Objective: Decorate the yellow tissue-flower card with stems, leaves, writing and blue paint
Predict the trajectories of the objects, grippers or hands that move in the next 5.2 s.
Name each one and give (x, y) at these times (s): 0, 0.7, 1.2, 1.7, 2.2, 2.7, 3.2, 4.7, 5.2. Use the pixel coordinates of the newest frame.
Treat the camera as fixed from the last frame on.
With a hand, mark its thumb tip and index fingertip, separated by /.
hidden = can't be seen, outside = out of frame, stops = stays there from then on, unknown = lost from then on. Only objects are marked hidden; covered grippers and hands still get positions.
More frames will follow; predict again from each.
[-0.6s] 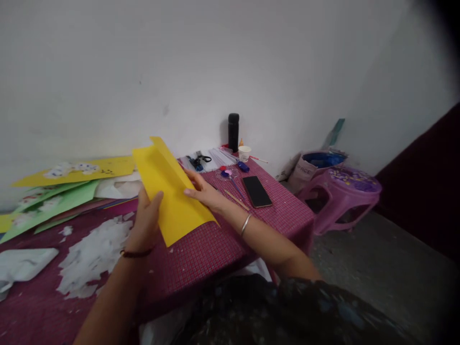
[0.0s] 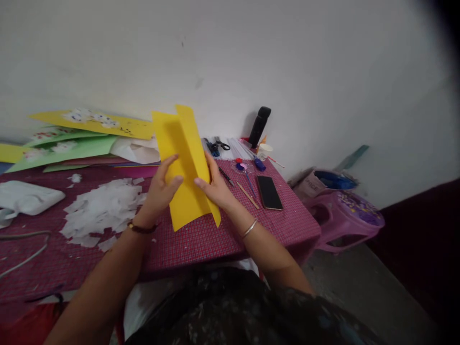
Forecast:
yellow paper sheet: (185, 171) (197, 172) (198, 172) (198, 171) (193, 172) (190, 171) (185, 161) (303, 108) (296, 126)
yellow paper sheet with a cut edge: hidden hidden hidden hidden (180, 225) hidden hidden (174, 144) (193, 143)
left hand: (182, 175)/(175, 156) (198, 186)/(190, 157) (200, 189)/(191, 159) (200, 190)/(190, 158) (201, 185)/(190, 165) (170, 169)/(176, 171) unknown
right hand: (190, 179)/(203, 150) (196, 176)/(204, 155) (195, 178)/(206, 154) (197, 176)/(207, 155) (203, 172)/(210, 154) (228, 166)/(230, 151) (188, 202)/(176, 192) (319, 166)/(331, 159) (307, 168)/(318, 157)

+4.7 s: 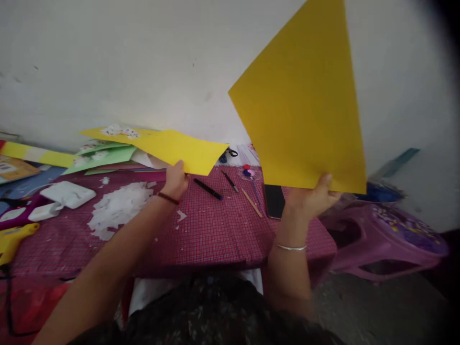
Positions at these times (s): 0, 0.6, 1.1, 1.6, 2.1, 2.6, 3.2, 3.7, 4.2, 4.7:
yellow paper sheet: (305, 110) (299, 130) (176, 176) (135, 171) (193, 218) (198, 211) (197, 208) (196, 204) (197, 198) (197, 198)
yellow paper sheet with a cut edge: (183, 150) (203, 149) stops
black marker pen: (208, 189) (208, 189) (207, 187) (205, 185) (234, 163) (216, 187) (221, 179) (212, 177) (210, 182) (200, 198)
left hand: (185, 152)/(185, 151) (206, 143)/(206, 147) (167, 196)/(172, 191) (135, 206)/(138, 201) (177, 211)/(177, 204) (179, 233)/(188, 226) (184, 232)/(191, 226) (196, 242)/(205, 225) (208, 247)/(220, 232) (200, 245)/(217, 238)
right hand: (324, 173)/(338, 165) (308, 174)/(322, 162) (171, 233)/(154, 229) (207, 191)/(209, 186) (237, 172)/(235, 170) (222, 193)/(219, 187) (222, 182)/(223, 179) (217, 183)/(217, 181) (218, 188)/(217, 181) (216, 193)/(214, 190)

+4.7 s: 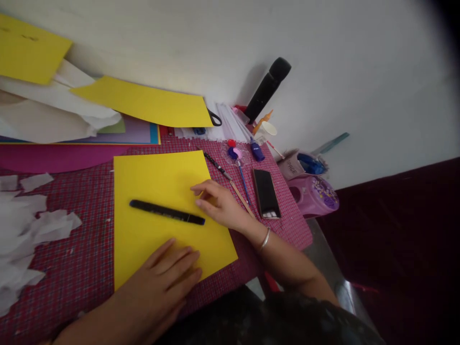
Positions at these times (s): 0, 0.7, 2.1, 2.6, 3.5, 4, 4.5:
black marker pen: (167, 212) (167, 212) (126, 221) (142, 234) (137, 255) (124, 222) (133, 241)
left hand: (178, 289)/(204, 274) (171, 266)/(181, 266) (120, 227)/(122, 228) (150, 238)/(149, 226) (142, 244)/(141, 255) (154, 237)/(165, 227) (149, 237)/(162, 244)
right hand: (196, 201)/(191, 193) (206, 204)/(199, 199) (194, 209)/(196, 212) (179, 230)/(177, 226) (161, 259)/(169, 249) (163, 236)/(168, 239) (167, 266)/(170, 261)

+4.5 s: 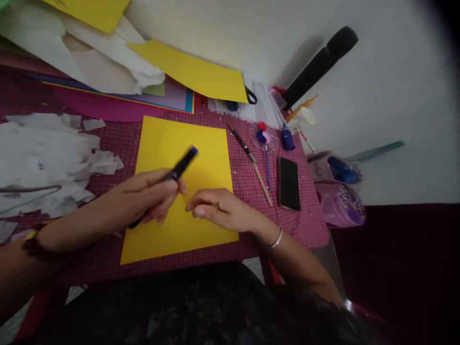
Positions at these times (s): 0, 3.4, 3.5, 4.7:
black marker pen: (165, 184) (190, 132) (204, 129) (184, 96)
left hand: (178, 186)/(185, 198) (174, 193)/(166, 199) (174, 193)/(166, 199) (177, 191)/(169, 196)
right hand: (191, 213)/(191, 215) (181, 142)/(181, 138) (202, 137)/(200, 136) unknown

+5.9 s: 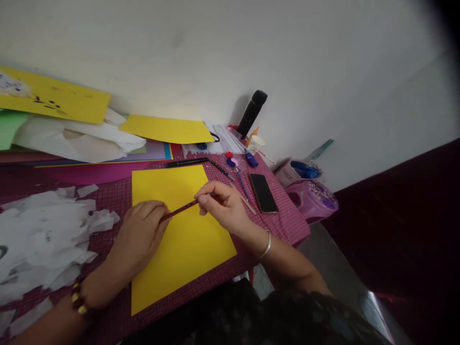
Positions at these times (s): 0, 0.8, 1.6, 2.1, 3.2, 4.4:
red pencil: (185, 207) (204, 192) (213, 179) (211, 181) (210, 182) (192, 191)
left hand: (171, 215)/(172, 213) (176, 224)/(174, 208) (206, 280)/(217, 255) (203, 277)/(217, 257) (205, 271)/(216, 254) (205, 275)/(216, 259)
right hand: (194, 201)/(194, 202) (208, 180)/(203, 189) (205, 176)/(206, 179) (203, 180)/(203, 181) (203, 182)/(202, 183) (183, 191)/(182, 192)

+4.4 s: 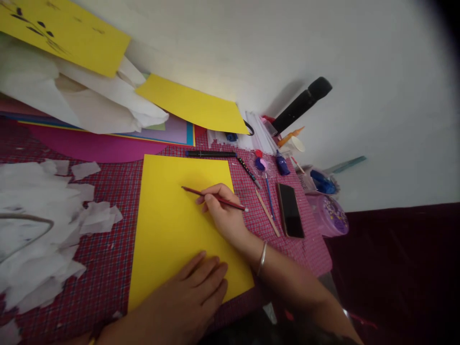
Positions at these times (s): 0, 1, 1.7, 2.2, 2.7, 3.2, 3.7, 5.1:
red pencil: (214, 198) (209, 197) (230, 195) (215, 238) (249, 210) (248, 211) (242, 225) (244, 225)
left hand: (212, 305)/(227, 285) (221, 312)/(228, 285) (221, 313)/(229, 285) (206, 297)/(229, 277) (216, 311)/(227, 287) (209, 304)/(226, 287) (215, 310)/(227, 286) (214, 308)/(226, 286)
right hand: (204, 197)/(202, 197) (198, 196)/(196, 195) (220, 192)/(216, 192) (198, 240)/(189, 242) (235, 206)/(233, 206) (233, 207)/(231, 208) (225, 223)/(223, 224) (232, 219)/(229, 221)

